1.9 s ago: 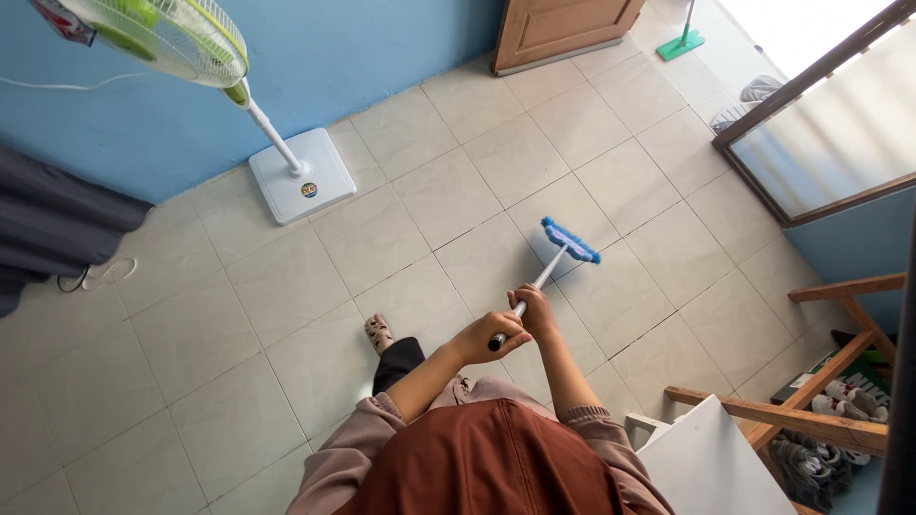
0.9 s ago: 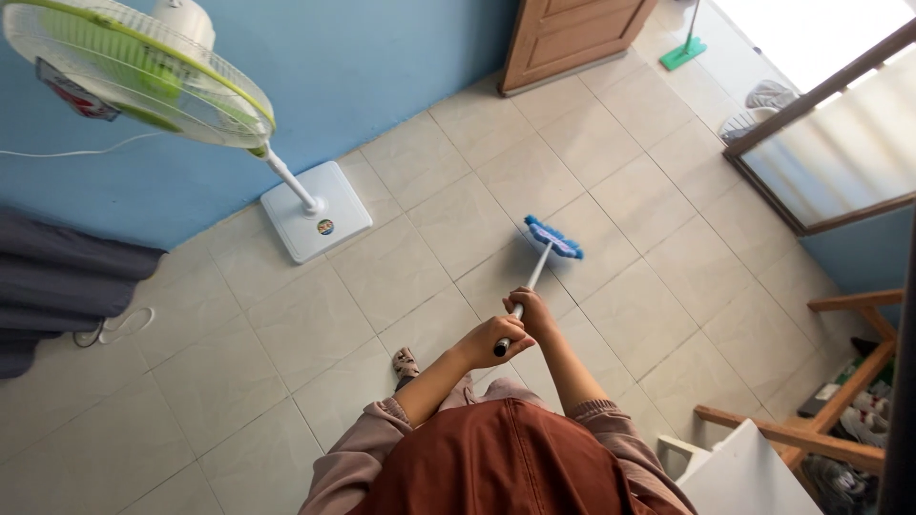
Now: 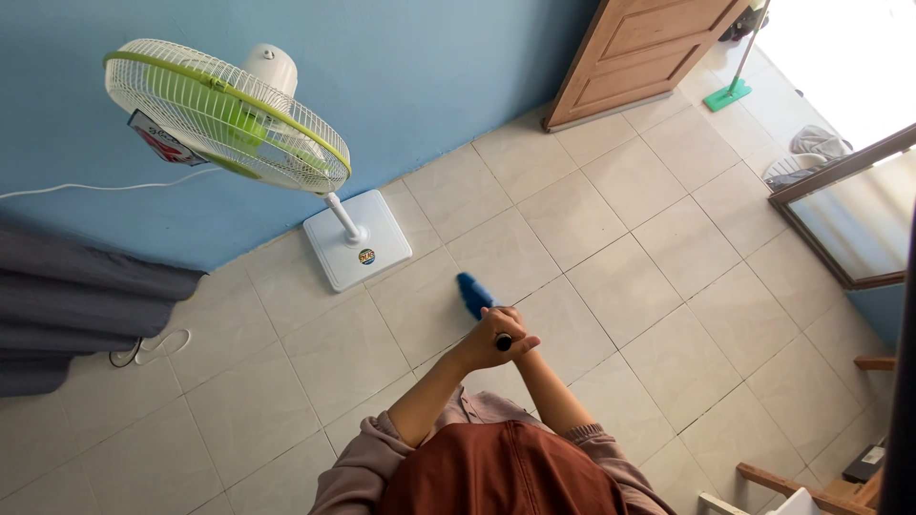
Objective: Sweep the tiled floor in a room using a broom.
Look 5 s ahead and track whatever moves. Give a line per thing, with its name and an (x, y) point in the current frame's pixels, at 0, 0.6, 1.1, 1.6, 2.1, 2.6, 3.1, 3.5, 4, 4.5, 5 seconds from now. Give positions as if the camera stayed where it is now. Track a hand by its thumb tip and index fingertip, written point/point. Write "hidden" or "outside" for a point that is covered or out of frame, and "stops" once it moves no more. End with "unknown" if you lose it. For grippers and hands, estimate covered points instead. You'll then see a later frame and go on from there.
blue broom with white handle: (481, 305) (462, 261) (462, 244) (491, 198) (474, 210) (465, 187) (443, 216) (403, 174) (374, 124) (455, 88) (380, 114)
left hand: (538, 341)/(506, 348) (483, 268)/(452, 282) (519, 237)/(497, 253) (512, 171)/(489, 202) (534, 160)/(507, 187) (493, 140)/(483, 177) (462, 113)/(447, 150) (417, 85)/(399, 120) (423, 75)/(400, 100) (438, 46)/(430, 77) (450, 26)/(428, 51)
right hand: (474, 315)/(481, 329) (454, 287)/(458, 284) (479, 257)/(483, 261) (482, 226)/(486, 227) (475, 212)/(477, 210) (465, 204)/(468, 204) (425, 209)/(423, 199) (394, 178)/(393, 166) (396, 132)/(407, 144) (443, 131)/(447, 132) (414, 117)/(417, 117)

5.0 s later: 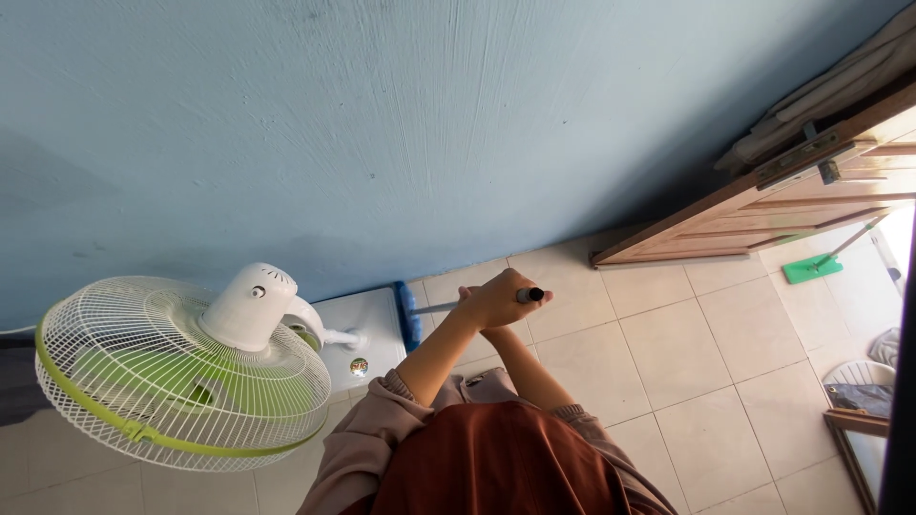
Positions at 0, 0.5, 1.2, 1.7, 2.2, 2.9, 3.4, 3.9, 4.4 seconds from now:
blue broom with white handle: (434, 309) (505, 288) (623, 360) (602, 334) (635, 347) (665, 386) (657, 389) (680, 442) outside
left hand: (550, 295)/(515, 307) (575, 301)/(539, 308) (605, 339)/(582, 344) (673, 414)/(632, 388) (709, 423)/(660, 389) (647, 420)/(622, 406) (727, 465)/(693, 428) (636, 493)/(620, 465) outside/(703, 512)
right hand: (469, 285)/(471, 282) (510, 281)/(507, 287) (564, 329)/(563, 331) (589, 335)/(586, 342) (617, 364)/(614, 374) (616, 368)/(610, 381) (634, 389)/(631, 396) (626, 425)/(618, 434) (643, 481)/(630, 489)

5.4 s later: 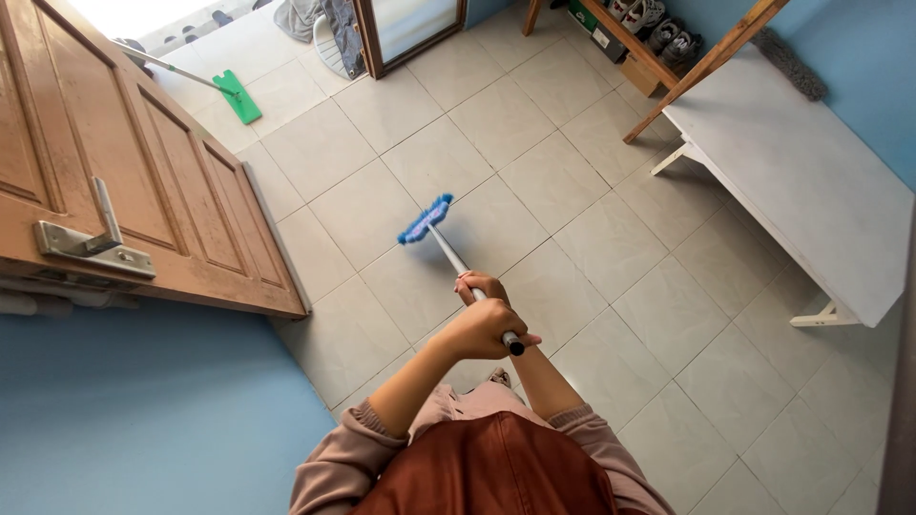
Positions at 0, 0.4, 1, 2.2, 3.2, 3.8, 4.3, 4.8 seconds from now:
blue broom with white handle: (444, 246) (503, 330) (445, 218) (474, 159) (578, 186) (522, 100) (662, 99) (601, 87)
left hand: (538, 344)/(509, 345) (545, 259)/(507, 276) (554, 286)/(533, 300) (582, 232)/(563, 246) (594, 167)/(580, 186) (627, 153)/(601, 166) (648, 68)/(639, 90) (683, 62)/(653, 90)
right hand: (455, 280)/(460, 281) (491, 279)/(493, 276) (469, 258)/(476, 259) (501, 205)/(509, 212) (538, 207)/(533, 206) (530, 152)/(538, 162) (606, 117)/(607, 123) (581, 130)/(585, 129)

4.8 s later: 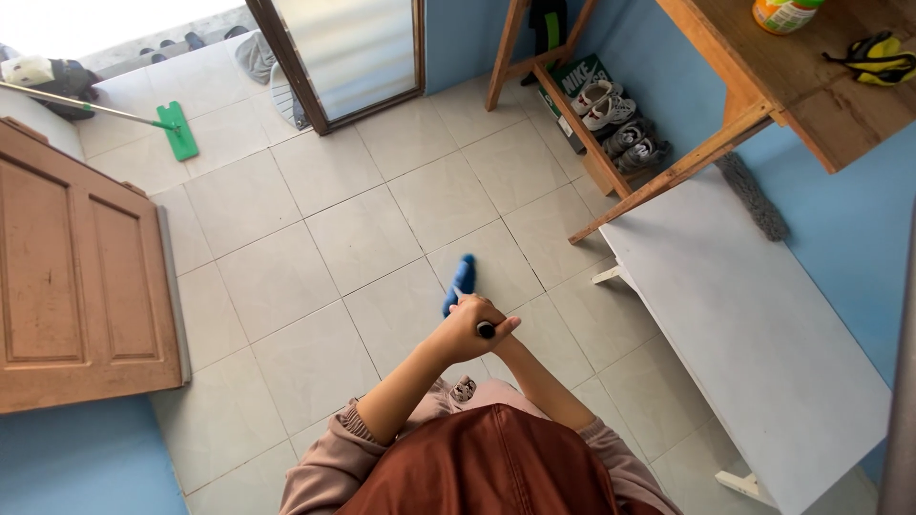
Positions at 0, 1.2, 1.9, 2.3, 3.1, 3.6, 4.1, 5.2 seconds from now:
blue broom with white handle: (462, 292) (560, 241) (588, 244) (591, 234) (499, 207) (482, 139) (585, 161) (580, 159)
left hand: (518, 322)/(487, 338) (542, 257)/(525, 268) (592, 204)/(565, 221) (590, 225)/(567, 235) (573, 215)/(545, 228) (531, 159)/(519, 174) (549, 192)/(544, 205) (549, 186)/(546, 203)
right hand: (456, 312)/(461, 311) (511, 258)/(523, 268) (549, 223)/(549, 232) (552, 229)/(555, 242) (507, 204)/(516, 211) (461, 184)/(473, 193) (528, 213)/(535, 216) (529, 210)/(529, 215)

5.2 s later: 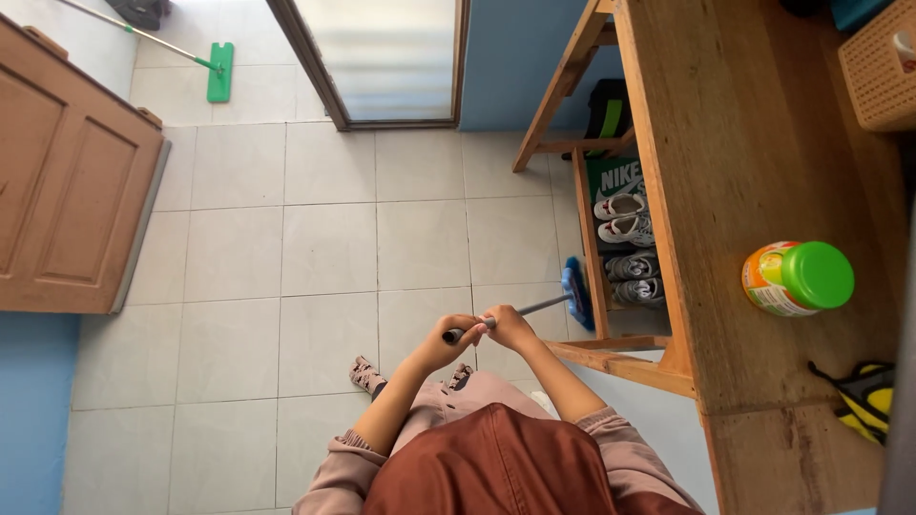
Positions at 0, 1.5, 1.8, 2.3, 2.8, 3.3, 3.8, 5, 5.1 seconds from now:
blue broom with white handle: (547, 303) (568, 279) (549, 242) (424, 179) (532, 239) (545, 201) (545, 152) (516, 76) (526, 80)
left hand: (484, 328)/(474, 342) (510, 264)/(508, 278) (486, 245)/(478, 263) (470, 223)/(449, 239) (486, 202)/(484, 222) (503, 185)/(494, 204) (505, 158)/(495, 174) (536, 91)/(507, 109) (531, 91)/(509, 107)
right hand: (481, 323)/(482, 325) (505, 283)/(500, 285) (481, 256)/(484, 266) (416, 214)/(432, 223) (476, 236)/(476, 238) (495, 215)/(499, 219) (490, 180)/(499, 187) (488, 108)/(498, 118) (495, 106)/(505, 117)

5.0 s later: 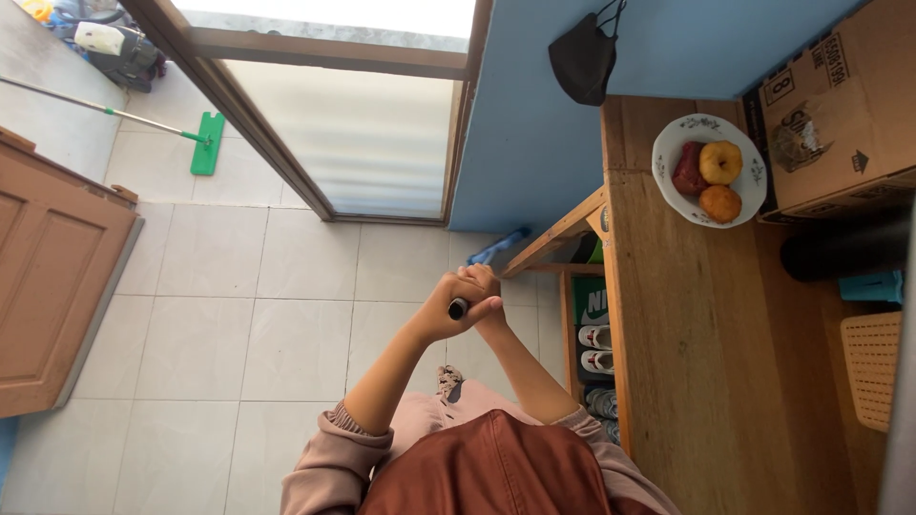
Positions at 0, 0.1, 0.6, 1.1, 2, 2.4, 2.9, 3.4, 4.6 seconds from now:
blue broom with white handle: (487, 259) (500, 256) (497, 232) (506, 224) (427, 260) (359, 250) (416, 335) (464, 364) (456, 479)
left hand: (499, 304)/(465, 316) (498, 290)/(472, 301) (508, 275)/(483, 277) (486, 255)/(467, 266) (373, 254)/(349, 264) (352, 276)/(339, 290) (321, 325)/(311, 347) (411, 408)/(395, 417) (389, 501)/(379, 507)
right hand: (458, 273)/(469, 283) (468, 264)/(478, 276) (475, 251)/(484, 258) (473, 245)/(482, 252) (381, 267)/(393, 274) (341, 289)/(350, 291) (352, 327)/(365, 333) (416, 368)/(427, 381) (411, 463)/(409, 463)

